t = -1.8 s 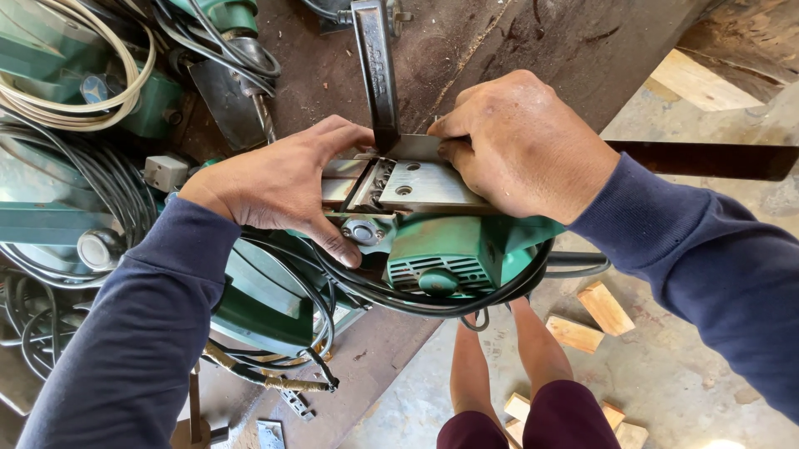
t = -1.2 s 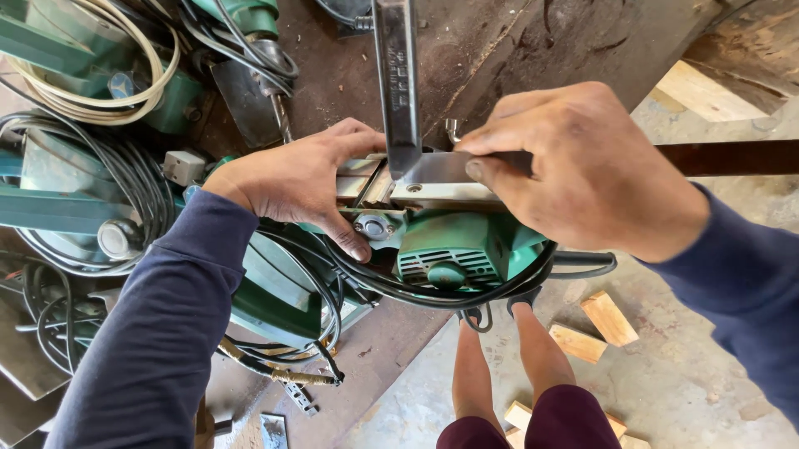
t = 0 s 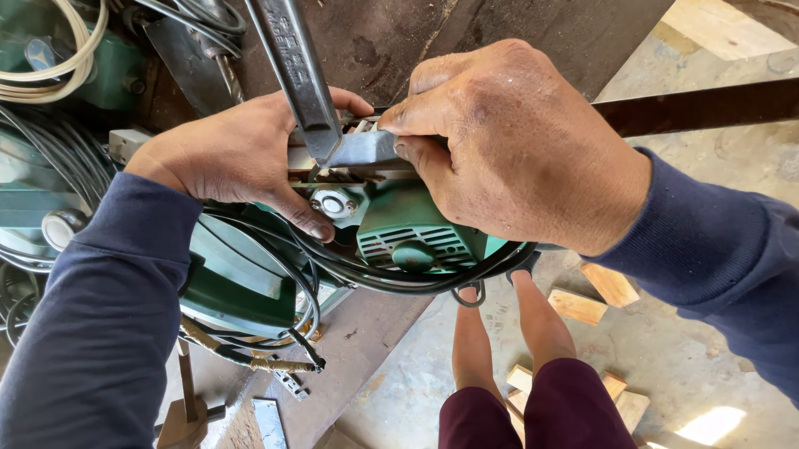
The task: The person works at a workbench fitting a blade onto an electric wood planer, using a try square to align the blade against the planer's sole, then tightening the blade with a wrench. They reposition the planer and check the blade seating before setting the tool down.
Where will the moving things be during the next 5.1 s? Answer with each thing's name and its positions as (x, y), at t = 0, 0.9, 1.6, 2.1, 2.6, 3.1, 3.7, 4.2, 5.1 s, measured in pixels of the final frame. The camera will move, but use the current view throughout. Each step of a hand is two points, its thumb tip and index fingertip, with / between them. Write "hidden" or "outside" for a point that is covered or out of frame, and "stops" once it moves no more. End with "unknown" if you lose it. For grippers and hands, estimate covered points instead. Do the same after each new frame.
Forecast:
metal try square: (360, 148) (430, 91) (403, 102) (396, 98) (399, 104) stops
green electric planer with black cord: (402, 210) (418, 197) (411, 201) stops
left hand: (324, 238)/(377, 115) (323, 238)/(358, 96) (317, 245)/(362, 106) (321, 246)/(362, 101) (325, 244)/(362, 96) (322, 244)/(359, 94) (321, 245)/(357, 100) stops
right hand: (406, 140)/(379, 130) (486, 86)/(461, 63) (446, 106)/(431, 82) (446, 100)/(426, 82) (446, 109)/(428, 91) (442, 108)/(428, 96) stops

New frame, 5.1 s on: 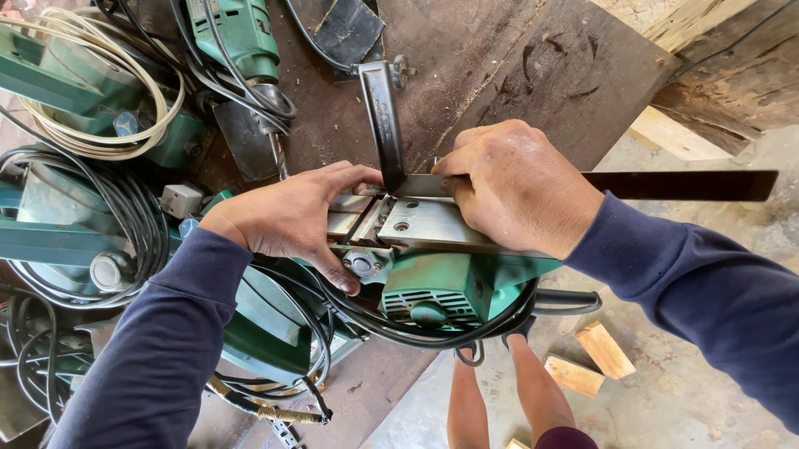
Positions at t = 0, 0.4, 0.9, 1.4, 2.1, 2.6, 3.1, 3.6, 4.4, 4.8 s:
metal try square: (419, 185) (418, 186) (416, 185) (421, 185) (419, 188) (421, 215) (398, 215) (398, 214) (404, 212) (414, 208)
left hand: (348, 291)/(384, 179) (349, 294)/(384, 177) (350, 294)/(380, 153) (351, 297)/(380, 146) (349, 299)/(385, 189) (352, 296)/(389, 195) (353, 289)/(398, 185) (353, 288)/(403, 183) (350, 285)/(400, 181) (352, 286)/(395, 190)
right hand: (460, 188)/(446, 180) (450, 191)/(445, 186) (452, 193)/(449, 188) (459, 194)/(453, 189) (457, 197)/(452, 191) (466, 213)/(446, 201) (439, 210)/(419, 205) (436, 209)/(419, 205) (443, 207)/(426, 198) (456, 206)/(436, 197)

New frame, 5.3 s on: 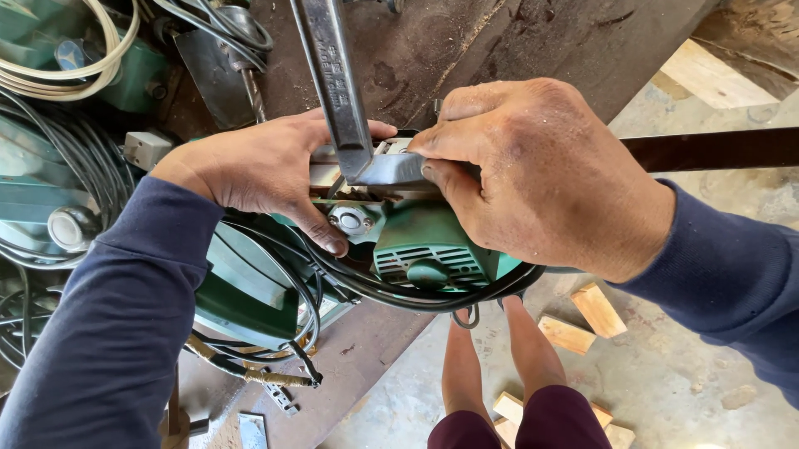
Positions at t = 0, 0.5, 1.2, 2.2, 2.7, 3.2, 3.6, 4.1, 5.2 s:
metal try square: (388, 168) (379, 167) (380, 166) (366, 172) (420, 150) (411, 143) (408, 146) (411, 151) (468, 61)
green electric planer with black cord: (419, 223) (415, 223) (415, 222) (400, 234) (421, 231) (428, 232) (438, 240) (438, 244) (431, 243)
left hand: (334, 254)/(393, 129) (335, 254)/(395, 133) (335, 254)/(382, 116) (327, 256)/(286, 126) (333, 253)/(354, 134) (330, 264)/(391, 137) (342, 262)/(389, 135) (338, 262)/(382, 138) (342, 268)/(401, 153)
right hand: (433, 168)/(412, 157) (427, 170)/(403, 155) (432, 171)/(408, 153) (422, 182)/(397, 162) (475, 151)/(445, 123) (466, 151)/(444, 125) (464, 156)/(443, 133) (457, 160)/(442, 138) (511, 73)/(497, 62)

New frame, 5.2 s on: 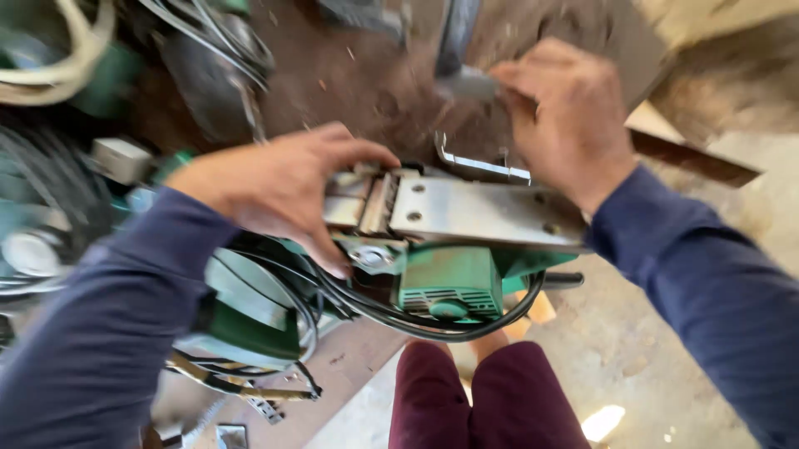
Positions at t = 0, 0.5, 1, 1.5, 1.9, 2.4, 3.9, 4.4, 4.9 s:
metal try square: (474, 82) (518, 4) stops
green electric planer with black cord: (434, 253) (473, 263) (483, 261) (508, 235) (511, 233) (512, 233) (527, 233) (530, 230) (528, 225)
L-shaped steel socket wrench: (481, 165) (483, 164) (483, 126) (454, 116) (448, 120) (450, 128) (574, 57) (547, 57) (508, 101)
left hand: (344, 280)/(398, 163) (360, 313)/(397, 179) (382, 312)/(415, 174) (417, 305)/(406, 180) (430, 301)/(412, 176) (432, 301)/(415, 175) (441, 311)/(428, 171) (447, 301)/(422, 196) (450, 304)/(432, 172)
right hand: (508, 95)/(496, 83) (480, 140)/(491, 115) (486, 145)/(492, 125) (446, 101)/(456, 70) (431, 99)/(442, 90) (436, 110)/(441, 124) (558, 80)/(557, 58) (541, 85)/(535, 63) (506, 110)/(502, 82)

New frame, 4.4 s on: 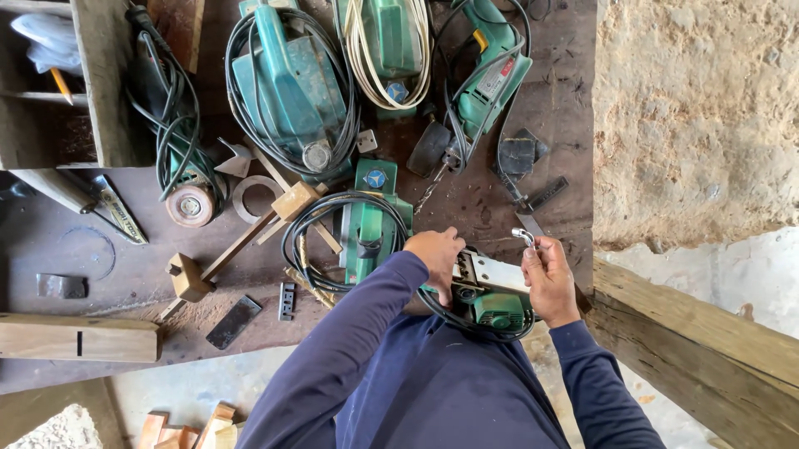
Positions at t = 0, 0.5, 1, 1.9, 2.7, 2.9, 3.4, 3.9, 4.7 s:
L-shaped steel socket wrench: (531, 244) (511, 248) (477, 255) (466, 254) (472, 254) (471, 255) (469, 251) (468, 249) (470, 256)
left hand: (440, 305)/(452, 255) (444, 306)/(463, 249) (443, 303)/(465, 245) (446, 301)/(464, 243) (453, 303)/(461, 246) (452, 302)/(459, 249) (451, 303)/(456, 253) (449, 302)/(462, 248) (450, 303)/(461, 244)
right hand: (527, 252)/(527, 244) (515, 252)/(516, 241) (485, 256)/(477, 246) (474, 258)/(477, 256) (481, 256)/(467, 245) (480, 258)/(464, 246) (481, 255)/(476, 241) (481, 257)/(475, 243) (475, 267)/(468, 259)

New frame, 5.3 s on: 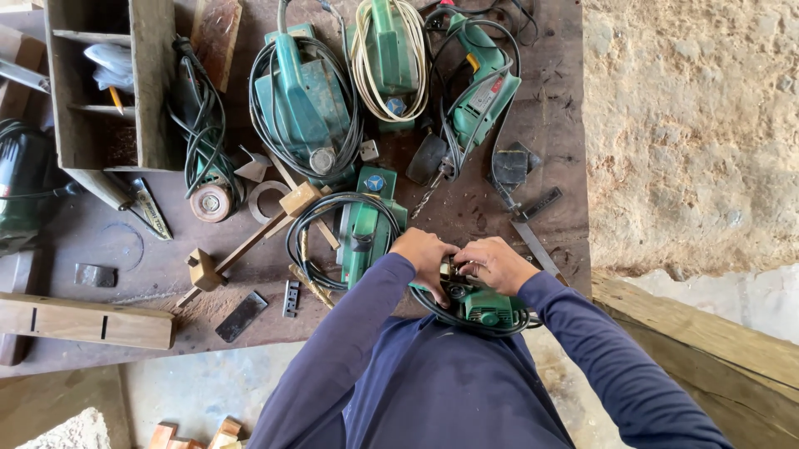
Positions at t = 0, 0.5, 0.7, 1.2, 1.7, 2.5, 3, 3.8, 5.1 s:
L-shaped steel socket wrench: (459, 266) (456, 265) (460, 254) (468, 247) (457, 247) (456, 246) (459, 246) (459, 246) (455, 262)
right hand: (462, 272)/(459, 262) (469, 275)/(456, 269) (467, 254)/(467, 256) (465, 251)/(459, 243) (458, 250)/(459, 245) (458, 251)/(455, 247) (461, 250)/(458, 242) (459, 253)/(464, 247) (460, 270)/(465, 265)

